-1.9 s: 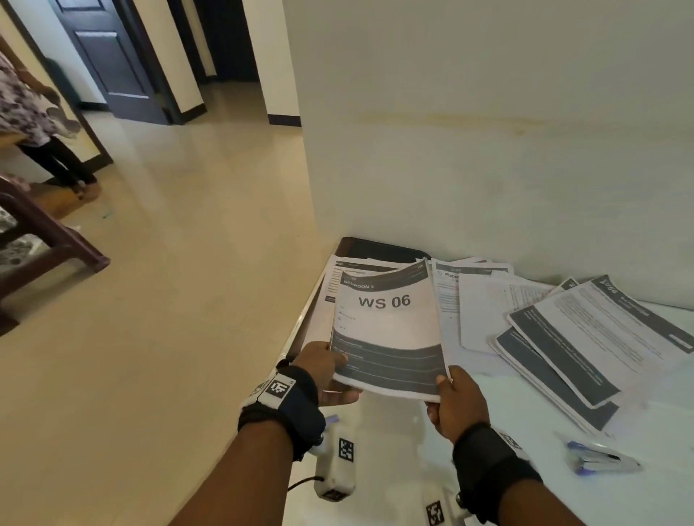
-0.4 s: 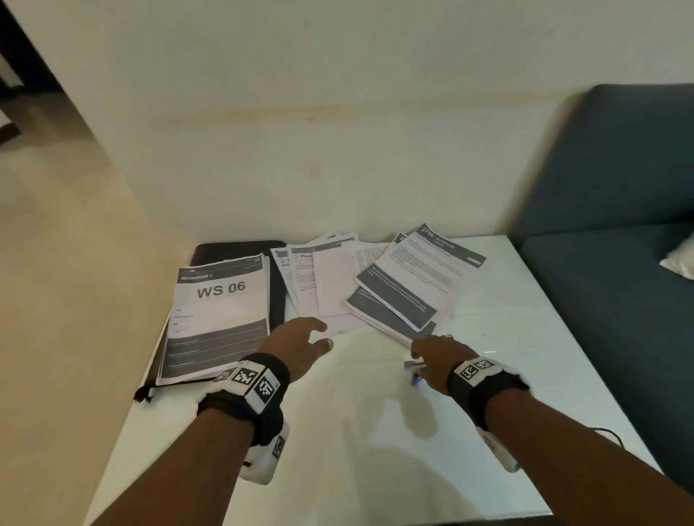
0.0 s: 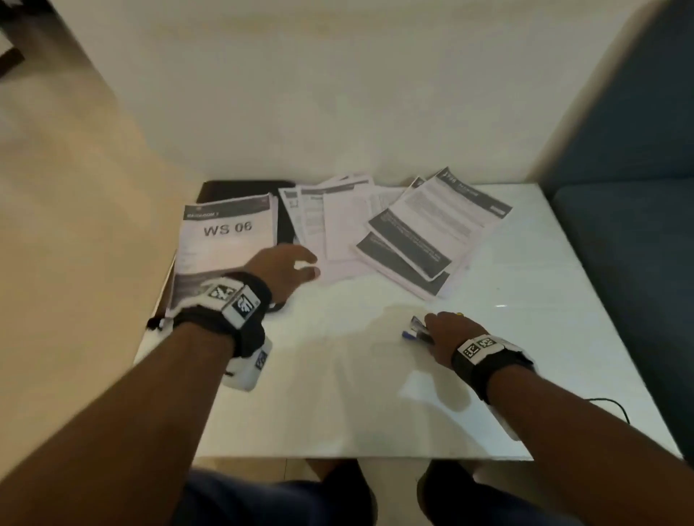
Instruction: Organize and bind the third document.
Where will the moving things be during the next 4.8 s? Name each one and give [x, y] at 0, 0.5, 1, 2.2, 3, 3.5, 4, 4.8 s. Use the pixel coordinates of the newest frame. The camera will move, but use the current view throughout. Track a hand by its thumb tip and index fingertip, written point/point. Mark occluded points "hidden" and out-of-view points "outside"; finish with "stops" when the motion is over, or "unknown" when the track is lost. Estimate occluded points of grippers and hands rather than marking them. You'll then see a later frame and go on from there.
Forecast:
small blue and silver stapler: [419, 331] [251, 356] hidden hidden hidden hidden [251, 355] [251, 355]
2756 Bathroom printed sheet: [440, 222] [440, 222] [440, 222] [434, 214] [405, 241] [390, 279] [396, 370] [392, 368]
2704 Dressing Table printed sheet: [399, 266] [399, 266] [399, 266] [378, 245] [411, 299] [441, 332] [464, 451] [430, 459]
Placemat Placement printed sheet: [312, 217] [312, 217] [312, 217] [312, 209] [311, 226] [311, 238] [324, 269] [318, 280]
Bed Linen Organization printed sheet: [291, 208] [291, 208] [291, 208] [294, 205] [295, 223] [293, 238] [305, 249] [305, 249]
left hand: [315, 269]/[310, 261] [229, 310]/[228, 313] [305, 311]/[307, 306] [343, 260]/[317, 228] [345, 249]/[308, 218] [360, 299]/[328, 250] [334, 350]/[292, 298] [358, 386]/[329, 357]
right hand: [426, 342]/[427, 330] [244, 377]/[261, 351] [392, 275]/[402, 259] [407, 267]/[404, 245] [437, 236]/[470, 215] [417, 275]/[435, 230] [439, 323]/[451, 276] [409, 424]/[410, 380]

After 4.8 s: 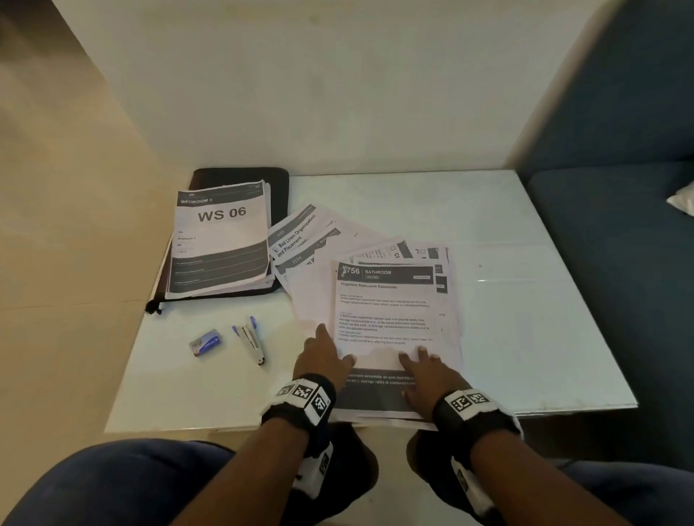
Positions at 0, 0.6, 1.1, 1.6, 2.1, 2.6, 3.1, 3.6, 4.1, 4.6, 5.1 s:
2756 Bathroom printed sheet: [385, 336] [381, 320] [344, 309] [336, 297] [256, 264] [271, 297] [270, 296] [300, 312] [306, 299] [312, 276] [304, 288]
2704 Dressing Table printed sheet: [422, 410] [394, 414] [394, 414] [394, 414] [390, 344] [408, 341] [417, 314] [411, 275] [373, 224] [381, 225] hidden
left hand: [353, 356]/[325, 331] [339, 350]/[341, 330] [295, 304]/[301, 279] [299, 300]/[303, 283] [236, 279]/[223, 260] [245, 302]/[237, 284] [240, 296]/[240, 279] [260, 301]/[264, 293] [261, 290]/[270, 287] [285, 306]/[279, 282] [274, 308]/[280, 300]
right hand: [401, 388]/[400, 350] [405, 354]/[412, 325] [407, 292]/[396, 285] [399, 275]/[388, 276] [408, 331]/[446, 324] [445, 339]/[460, 336] [461, 305]/[453, 308] [433, 266]/[426, 260] [357, 289]/[351, 272] [366, 293]/[354, 279] [365, 298]/[352, 291]

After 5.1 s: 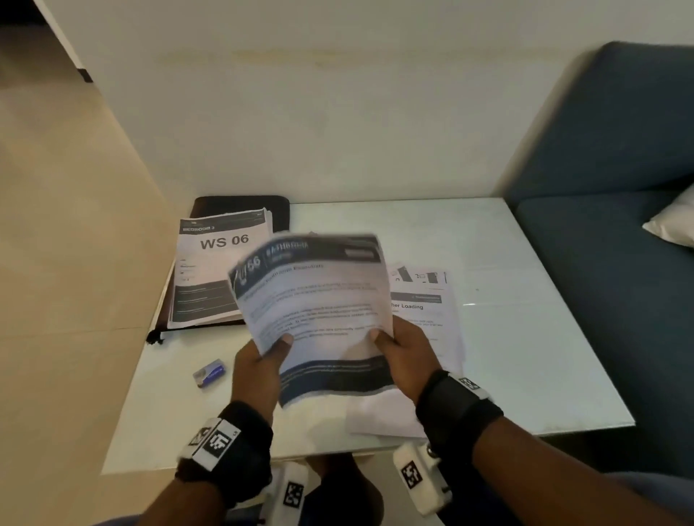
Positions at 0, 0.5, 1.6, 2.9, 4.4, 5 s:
2756 Bathroom printed sheet: [320, 318] [224, 267] [322, 316] [320, 328] [261, 288] [282, 307]
Dishwasher Loading printed sheet: [423, 320] [401, 355] [410, 283] hidden hidden hidden
Return Dining Chairs printed sheet: hidden hidden hidden [431, 319] [435, 306] [421, 300]
left hand: [286, 337]/[291, 329] [215, 304]/[204, 288] [277, 325]/[283, 311] [310, 349]/[301, 329] [243, 311]/[239, 294] [254, 319]/[250, 303]
right hand: [375, 326]/[362, 318] [423, 368]/[458, 349] [412, 285]/[399, 280] [376, 319]/[364, 319] [487, 314]/[478, 310] [473, 293]/[459, 289]

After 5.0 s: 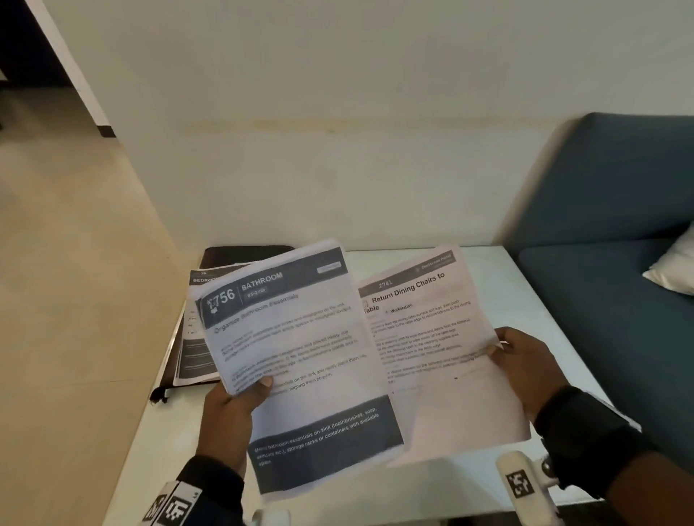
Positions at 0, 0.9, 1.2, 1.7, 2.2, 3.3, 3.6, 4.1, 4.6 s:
2756 Bathroom printed sheet: [298, 367] [296, 370] [326, 398] [310, 364] [241, 312] [322, 373] [339, 378] [339, 395] [333, 373]
Return Dining Chairs printed sheet: [439, 358] [379, 285] hidden hidden hidden hidden hidden hidden hidden
Clean Door Panel printed sheet: [423, 333] [423, 333] [423, 333] [423, 333] [388, 341] [416, 314] [354, 265] hidden hidden
left hand: [270, 380]/[267, 363] [281, 375]/[280, 355] [307, 401]/[305, 377] [279, 377]/[281, 367] [220, 348]/[208, 333] [280, 373]/[283, 359] [283, 376]/[287, 361] [305, 403]/[302, 379] [293, 388]/[291, 372]
right hand: [490, 350]/[476, 346] [364, 411]/[382, 371] [385, 403]/[386, 374] [418, 348]/[411, 370] [391, 380]/[434, 367] [431, 366]/[417, 346] [385, 398]/[380, 378] [387, 401]/[392, 394] [422, 352]/[404, 367]

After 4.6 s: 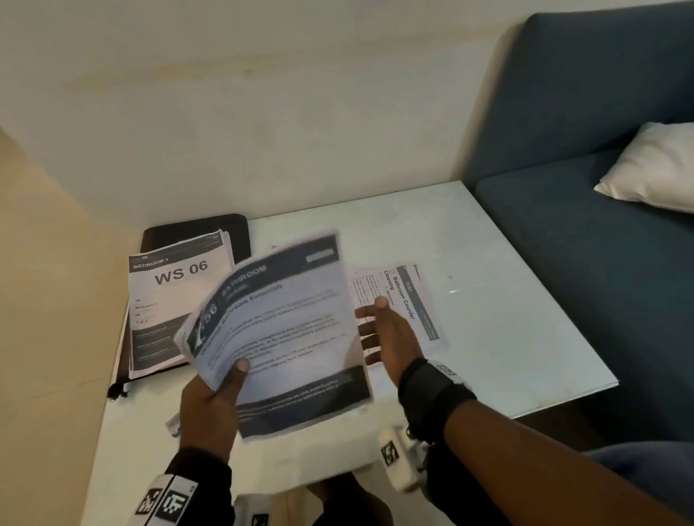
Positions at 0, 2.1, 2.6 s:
2756 Bathroom printed sheet: [284, 338] [271, 371] [320, 382]
Bathroom Counter Cleaning printed sheet: [403, 304] [401, 448] [391, 435]
Bedside Table Cleaning printed sheet: hidden [379, 290] [373, 307]
left hand: [241, 361]/[236, 346] [244, 374]/[243, 350] [263, 377]/[247, 325]
right hand: [376, 300]/[361, 318] [370, 277]/[369, 306] [417, 325]/[441, 310]

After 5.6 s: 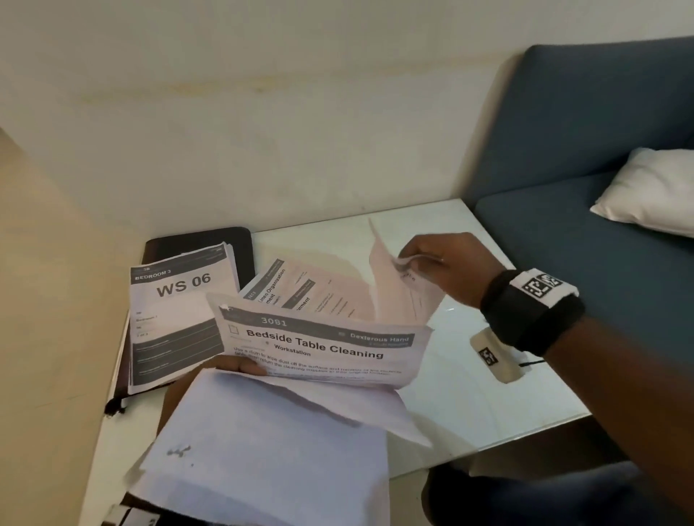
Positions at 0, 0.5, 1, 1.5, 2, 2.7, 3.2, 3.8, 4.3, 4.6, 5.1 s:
2756 Bathroom printed sheet: hidden hidden [315, 430] [303, 372] [336, 316] [348, 343] [345, 344] [359, 342] [348, 324] [347, 317] [322, 314]
white printed sheet with gray header: [399, 284] [300, 331] [395, 406] hidden hidden hidden hidden hidden hidden hidden hidden
right hand: [414, 263]/[401, 265] [350, 315]/[340, 319] [370, 324]/[330, 333] [356, 346]/[350, 329] [385, 321]/[382, 295] [381, 328]/[388, 303] [389, 300]/[390, 287] [400, 327]/[393, 307] [384, 318]/[382, 299] [381, 311]/[384, 294] [389, 292]/[380, 292]

